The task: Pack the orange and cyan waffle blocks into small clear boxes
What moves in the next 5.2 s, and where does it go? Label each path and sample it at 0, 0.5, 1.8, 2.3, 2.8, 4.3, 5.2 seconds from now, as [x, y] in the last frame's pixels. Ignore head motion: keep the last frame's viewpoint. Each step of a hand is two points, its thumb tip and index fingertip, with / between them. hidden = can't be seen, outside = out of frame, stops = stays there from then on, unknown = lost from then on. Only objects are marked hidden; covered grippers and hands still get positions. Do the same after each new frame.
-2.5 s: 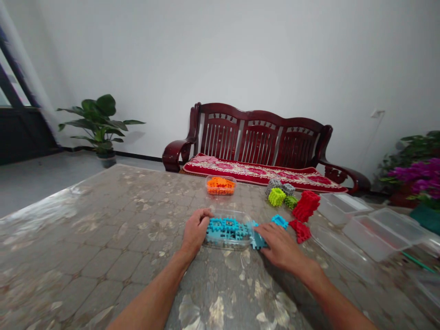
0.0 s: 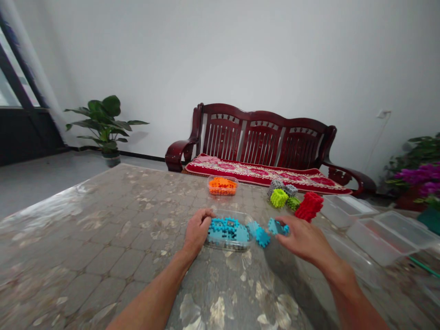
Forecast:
small clear box of cyan blocks: [229, 231] [225, 230] [230, 232] [231, 232] [224, 230] [234, 233] [239, 234]
cyan waffle block: [277, 226] [230, 230] [240, 235] [240, 235] hidden hidden hidden
cyan waffle block: [261, 236] hidden [259, 232] [266, 219] [222, 226] [240, 223] hidden
left hand: [208, 220]/[213, 219] [208, 220]/[214, 214] [208, 220]/[214, 216] [207, 217]/[214, 214] [206, 215]/[213, 212] [233, 249]/[222, 205] [233, 247]/[224, 207]
right hand: [280, 235]/[274, 224] [234, 234]/[227, 225] [257, 238]/[253, 225] [265, 226]/[264, 206] [224, 230]/[217, 216] [244, 230]/[237, 208] [273, 214]/[269, 211]

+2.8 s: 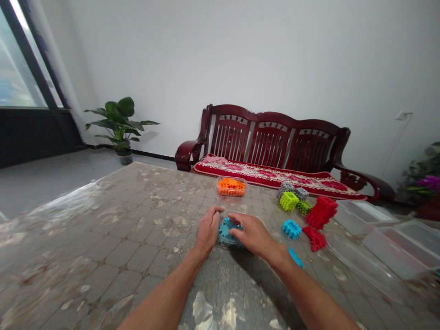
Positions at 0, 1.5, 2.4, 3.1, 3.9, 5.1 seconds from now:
small clear box of cyan blocks: [234, 231] [244, 234] [248, 235] stops
cyan waffle block: [232, 226] [251, 224] hidden hidden hidden hidden
cyan waffle block: [291, 227] [291, 227] [291, 227] [294, 227] [262, 232] hidden
cyan waffle block: hidden hidden hidden hidden [295, 229] [283, 219]
left hand: [216, 214]/[223, 212] [243, 250]/[232, 206] [243, 248]/[233, 207] [239, 246]/[233, 208] [244, 249]/[234, 208] [240, 249]/[235, 209]
right hand: [234, 231]/[226, 216] [254, 231]/[247, 209] [284, 217]/[279, 213] [294, 232]/[288, 219] [260, 232]/[253, 231] [280, 229]/[276, 212]

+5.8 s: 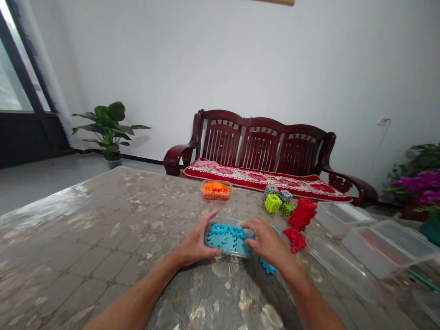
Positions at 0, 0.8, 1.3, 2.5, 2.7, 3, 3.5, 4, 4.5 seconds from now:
cyan waffle block: [278, 232] [273, 231] [271, 230] [219, 238] stops
cyan waffle block: hidden hidden hidden [270, 234] [270, 232] [271, 231] [266, 223] [244, 230] [240, 238]
right hand: [250, 241]/[239, 229] [253, 228]/[245, 222] [274, 238]/[271, 224] [229, 238]/[219, 229] [256, 222]/[250, 212] [272, 238]/[271, 223] [266, 229]/[266, 214] [251, 239]/[243, 223] [247, 245]/[234, 231]

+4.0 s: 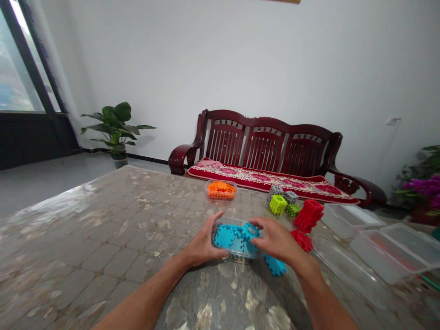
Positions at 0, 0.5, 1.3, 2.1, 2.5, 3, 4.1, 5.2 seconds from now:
cyan waffle block: [276, 266] [276, 266] [276, 266] [271, 227] [241, 232] [234, 228] hidden hidden
cyan waffle block: [250, 231] [245, 238] [241, 232] [241, 232] hidden hidden hidden hidden
left hand: [228, 255]/[222, 213] [228, 256]/[223, 213] [223, 246]/[217, 208] [224, 248]/[218, 209] [226, 250]/[219, 210] [226, 250]/[219, 210] [225, 250]/[226, 225] [228, 246]/[235, 226]
right hand: [257, 240]/[248, 223] [253, 245]/[240, 231] [278, 248]/[275, 241] [272, 227]/[268, 227] [245, 236]/[236, 221] [242, 232]/[233, 230] [239, 236]/[235, 216] [246, 233]/[241, 232]

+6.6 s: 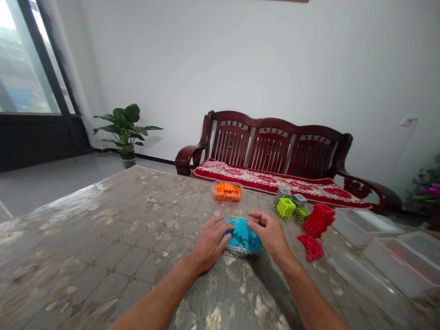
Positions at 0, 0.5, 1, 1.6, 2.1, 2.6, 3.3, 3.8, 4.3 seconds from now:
left hand: [228, 235]/[234, 231] [230, 239]/[238, 226] [233, 245]/[242, 234] [232, 245]/[241, 235] [233, 249]/[241, 235] [233, 248]/[242, 234] [236, 250]/[245, 236] [237, 248]/[246, 235] [236, 248]/[245, 232]
right hand: [248, 222]/[246, 215] [247, 230]/[242, 226] [249, 233]/[241, 228] [248, 229]/[242, 224] [261, 230]/[256, 224] [261, 234]/[252, 224] [263, 237]/[254, 230] [259, 236]/[251, 230] [262, 233]/[254, 230]

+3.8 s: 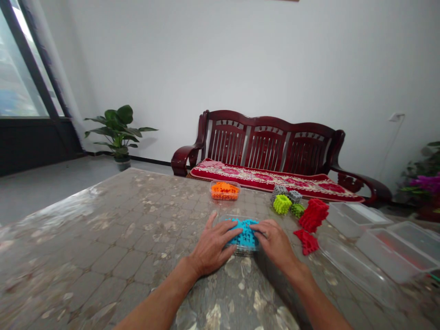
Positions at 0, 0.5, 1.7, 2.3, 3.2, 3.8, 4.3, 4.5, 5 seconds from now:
small clear box of cyan blocks: [241, 237] [241, 235] [240, 235] [239, 236] [241, 235] [243, 233] [244, 223] [244, 223] [252, 210]
left hand: [235, 246]/[243, 233] [234, 247]/[243, 230] [232, 240]/[234, 236] [232, 241]/[236, 236] [226, 233]/[228, 225] [221, 226]/[220, 220] [223, 228]/[220, 214] stops
right hand: [257, 233]/[248, 228] [259, 230]/[251, 227] [255, 233]/[247, 226] [249, 231]/[243, 224] [255, 226]/[254, 214] [254, 251]/[255, 217] [262, 234]/[258, 219] [257, 231]/[254, 228] [263, 218]/[260, 217]

